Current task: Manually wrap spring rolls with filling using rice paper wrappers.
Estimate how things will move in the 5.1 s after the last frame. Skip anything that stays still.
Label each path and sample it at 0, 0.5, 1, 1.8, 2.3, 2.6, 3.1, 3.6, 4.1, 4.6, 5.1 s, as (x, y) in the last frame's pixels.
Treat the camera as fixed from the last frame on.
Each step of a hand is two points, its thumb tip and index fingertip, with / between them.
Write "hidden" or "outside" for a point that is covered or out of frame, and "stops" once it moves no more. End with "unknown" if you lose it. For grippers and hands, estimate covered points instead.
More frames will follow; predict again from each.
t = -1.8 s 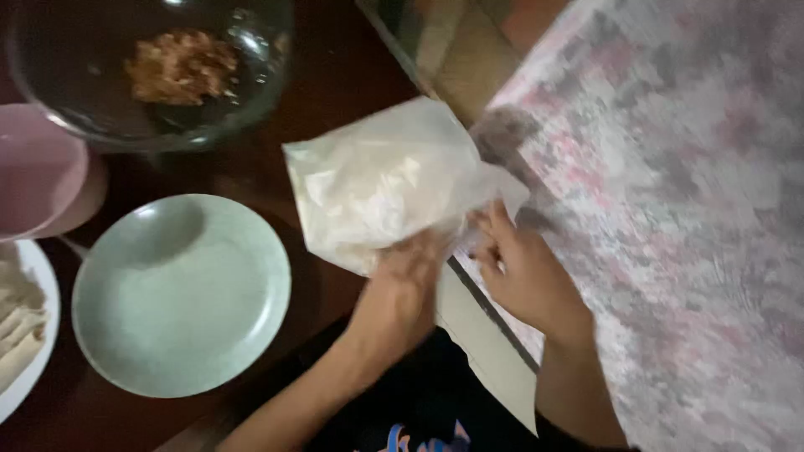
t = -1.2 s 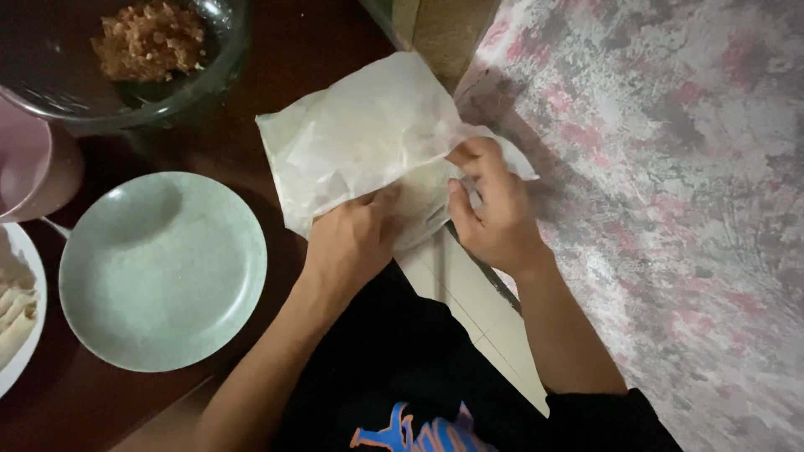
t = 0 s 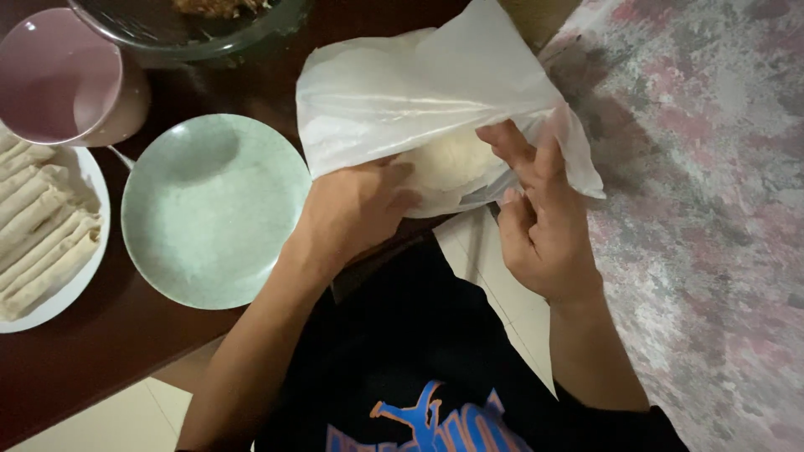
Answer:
white plastic bag of wrappers: (433, 100) (438, 98) (440, 91) (465, 105) (387, 119) stops
thin round spring roll wrapper: (450, 163) (440, 165) (419, 173) (443, 93) (471, 140) outside outside (224, 289) (202, 272) (201, 276) (110, 376)
left hand: (407, 195)/(408, 171) (396, 148)/(396, 129) (407, 124)/(403, 116) (402, 44)/(412, 29) (269, 113)/(277, 53) unknown
right hand: (516, 195)/(548, 116) (502, 197)/(551, 114) (449, 168)/(445, 131) (463, 180)/(426, 145) (495, 188)/(484, 151) (394, 271)/(456, 142) (132, 334)/(103, 282) (218, 227)/(232, 213) (210, 223)/(180, 150) (231, 245)/(197, 184) (160, 384)/(96, 304)

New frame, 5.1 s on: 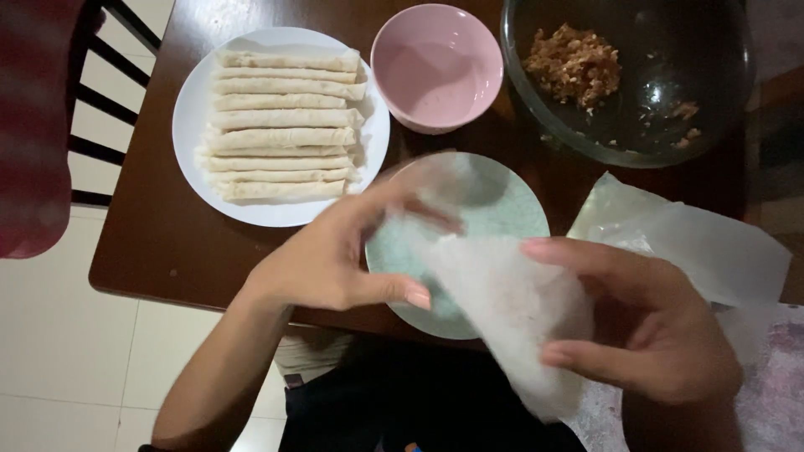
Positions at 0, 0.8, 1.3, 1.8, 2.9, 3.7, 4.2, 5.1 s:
thin round spring roll wrapper: (509, 308) (454, 247) (458, 243) (465, 240) (528, 202) stops
mound of minced meat filling: (573, 65) (573, 65) (573, 65) (573, 65) (565, 67) (556, 68) (568, 65) (573, 59)
left hand: (421, 283)/(428, 186) (386, 270)/(379, 216) (388, 276)/(380, 205) (415, 288)/(433, 239) (509, 165)/(533, 127) (518, 161)/(547, 125) (521, 158)/(548, 119) (520, 155)/(541, 120)
right hand: (547, 347)/(528, 245) (482, 204)/(480, 143) (508, 216)/(512, 134) (525, 235)/(539, 185) (596, 86)/(586, 30) (580, 86)/(583, 75) (591, 93)/(588, 53) (612, 77)/(608, 57)

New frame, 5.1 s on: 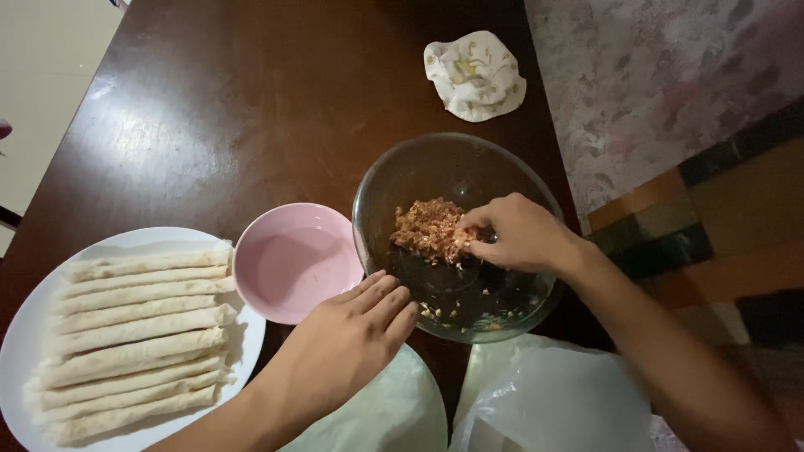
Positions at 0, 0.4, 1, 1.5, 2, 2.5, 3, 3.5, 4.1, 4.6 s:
mound of minced meat filling: (432, 231) (438, 234) (443, 272) (440, 286) (453, 294) (451, 290) (439, 292) (445, 287) stops
left hand: (392, 339)/(405, 302) (393, 339)/(407, 301) (398, 337)/(409, 297) (394, 346)/(412, 302) (392, 344)/(408, 303) (395, 342)/(411, 303) (388, 336)/(398, 318) stops
right hand: (466, 243)/(460, 226) (478, 224)/(450, 195) (486, 257)/(462, 259) (453, 288)/(424, 254) (480, 282)/(468, 274) (460, 285)/(448, 252) (442, 299)/(445, 276) (466, 280)/(455, 271) (477, 275)/(467, 265) (497, 277)/(479, 264)

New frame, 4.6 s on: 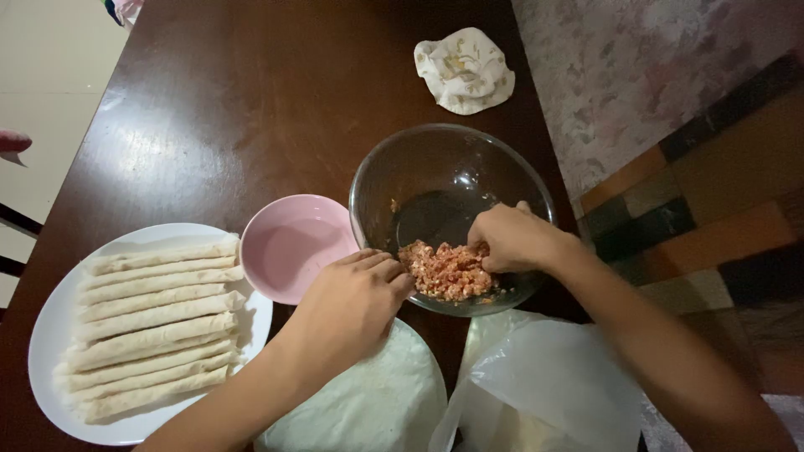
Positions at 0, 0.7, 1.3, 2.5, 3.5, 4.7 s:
mound of minced meat filling: (447, 271) (438, 277) (446, 274) (446, 281) (443, 279) (434, 287)
left hand: (388, 310)/(398, 296) (389, 312)/(397, 297) (389, 312)/(400, 297) (389, 317)/(398, 304) outside outside
right hand: (495, 263)/(478, 252) (455, 276)/(444, 261) (464, 253)/(450, 236) (469, 260)/(460, 246) (474, 278)/(460, 263) (301, 410)/(293, 386)

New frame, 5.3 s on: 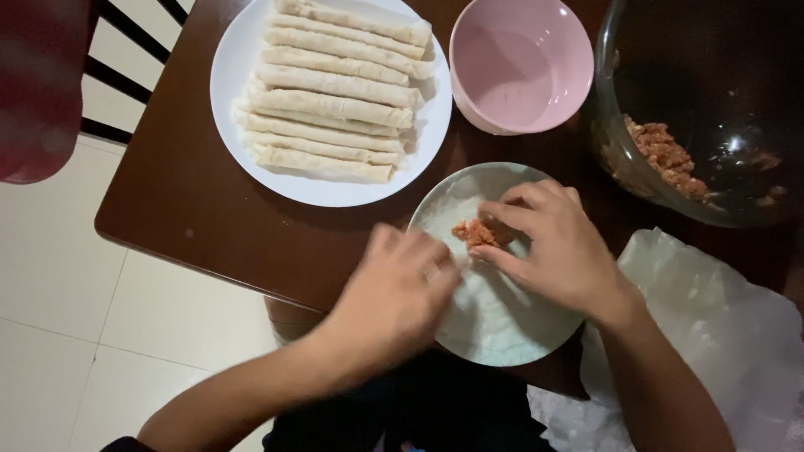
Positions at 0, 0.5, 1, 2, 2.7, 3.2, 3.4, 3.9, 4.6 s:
left hand: (446, 311)/(468, 278) (433, 253)/(435, 221) (435, 256)/(431, 225) (432, 254)/(427, 230) stops
right hand: (477, 254)/(483, 210) (462, 246)/(467, 231) (465, 245)/(466, 228) (472, 245)/(471, 226) (471, 253)/(472, 227) (469, 251)/(473, 230) (469, 250)/(475, 232) (467, 250)/(471, 230) (480, 263)/(486, 233)

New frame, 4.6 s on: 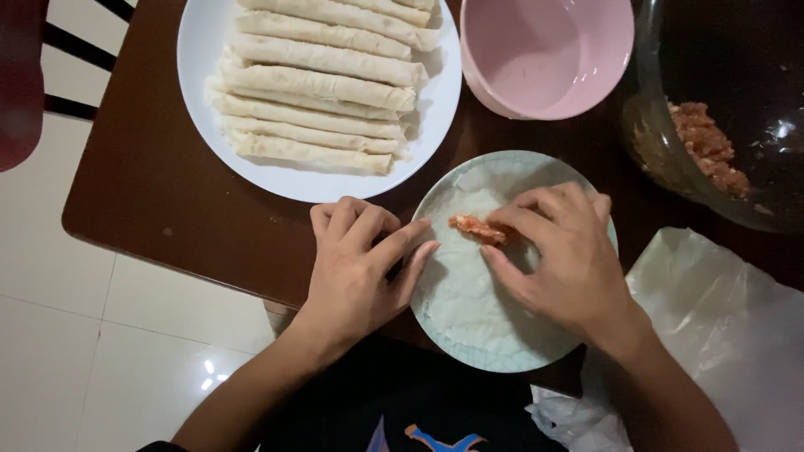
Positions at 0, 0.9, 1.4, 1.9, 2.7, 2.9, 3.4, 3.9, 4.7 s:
small portion of meat filling: (479, 229) (482, 230) (492, 234) (487, 233) (494, 234) (490, 234) (493, 235) (494, 236) (477, 230)
right hand: (487, 254)/(495, 221) (500, 256)/(506, 227) (517, 266)/(518, 219) (503, 257)/(506, 229) (527, 264)/(528, 228) (532, 266)/(533, 241) (537, 267)/(540, 245) (543, 271)/(549, 248) (487, 255)/(487, 226)

